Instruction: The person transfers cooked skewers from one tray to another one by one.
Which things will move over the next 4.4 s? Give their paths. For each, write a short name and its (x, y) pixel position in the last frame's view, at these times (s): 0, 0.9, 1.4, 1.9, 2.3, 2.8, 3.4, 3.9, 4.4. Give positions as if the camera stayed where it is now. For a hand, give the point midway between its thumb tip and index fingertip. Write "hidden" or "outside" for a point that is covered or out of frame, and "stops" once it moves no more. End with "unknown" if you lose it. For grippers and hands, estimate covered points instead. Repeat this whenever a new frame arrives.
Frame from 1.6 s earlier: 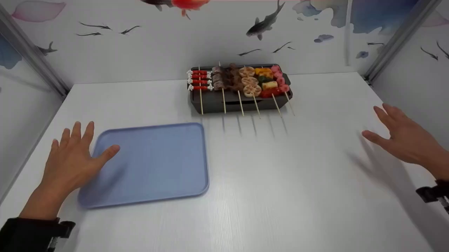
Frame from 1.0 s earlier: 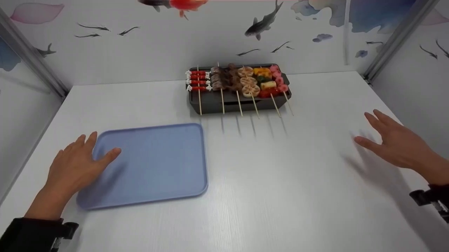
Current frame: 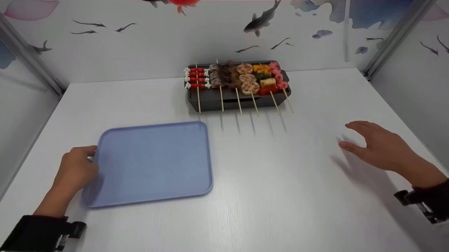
blue plastic tray: (152, 164) (176, 162) (191, 163) (211, 162) (221, 161) (233, 160) (245, 160) (249, 160) (249, 160)
left hand: (98, 158) (123, 160) (138, 162) (158, 162) (169, 163) (182, 165) (193, 165) (197, 165) (197, 165)
right hand: (345, 137) (330, 141) (309, 151) (290, 158) (284, 161) (292, 161) (303, 159) (306, 156) (296, 113)

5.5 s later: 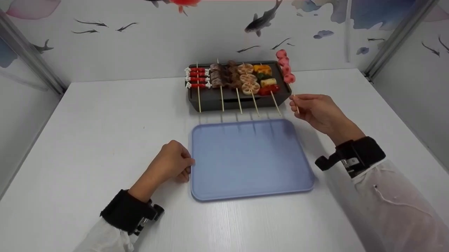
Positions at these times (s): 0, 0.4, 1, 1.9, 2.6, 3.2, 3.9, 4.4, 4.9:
pink ball skewer: (286, 69) (293, 76) (299, 111) (297, 153) stops
right hand: (293, 99) (299, 111) (303, 157) (308, 195) (312, 196) (316, 155) (288, 102) (277, 99) (274, 101)

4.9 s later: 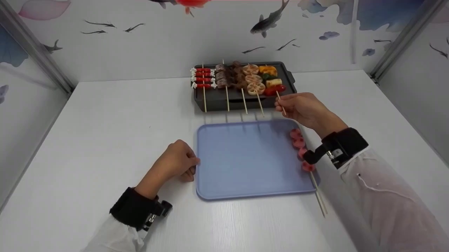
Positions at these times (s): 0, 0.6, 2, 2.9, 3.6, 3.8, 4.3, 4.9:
mixed vegetable skewer: (272, 81) (275, 75) (289, 147) (287, 154) stops
right hand: (279, 102) (284, 102) (297, 182) (298, 194) (301, 196) (304, 192) (302, 155) (280, 107)

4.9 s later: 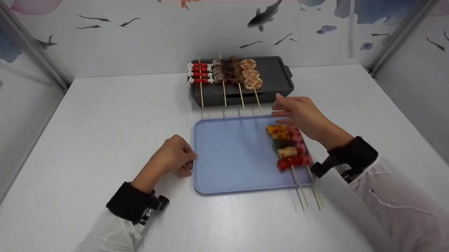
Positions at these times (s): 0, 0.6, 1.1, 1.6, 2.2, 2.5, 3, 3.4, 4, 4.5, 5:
lotus root skewer: (251, 75) (251, 75) (252, 74) (269, 66) (278, 78) (275, 89) (269, 117) (265, 138) (262, 146) stops
right hand: (277, 102) (262, 97) (262, 97) (271, 92) (278, 111) (279, 129) (278, 161) (275, 177) (272, 182) (270, 183) (294, 155)

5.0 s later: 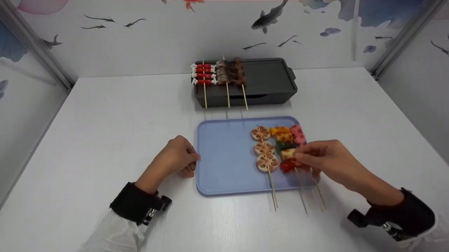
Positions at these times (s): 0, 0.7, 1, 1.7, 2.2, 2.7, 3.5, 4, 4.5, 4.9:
brown meatball skewer: (240, 74) (240, 74) (240, 74) (240, 74) (240, 74) (240, 74) (242, 71) (251, 69) (257, 72) (256, 87)
left hand: (202, 162) (202, 162) (202, 162) (217, 126) (241, 93) (247, 89) (252, 94) (257, 94) (262, 105) (264, 126)
right hand: (297, 157) (313, 154) stops

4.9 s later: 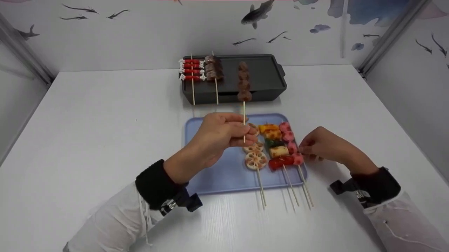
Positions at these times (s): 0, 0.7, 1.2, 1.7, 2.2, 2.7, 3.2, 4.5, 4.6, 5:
brown meatball skewer: (244, 84) (238, 126) (238, 143) (239, 145) (237, 148) stops
left hand: (252, 124) (248, 168) (249, 186) (252, 190) (253, 197) (253, 200) (253, 201) (223, 94) (222, 93) (223, 85)

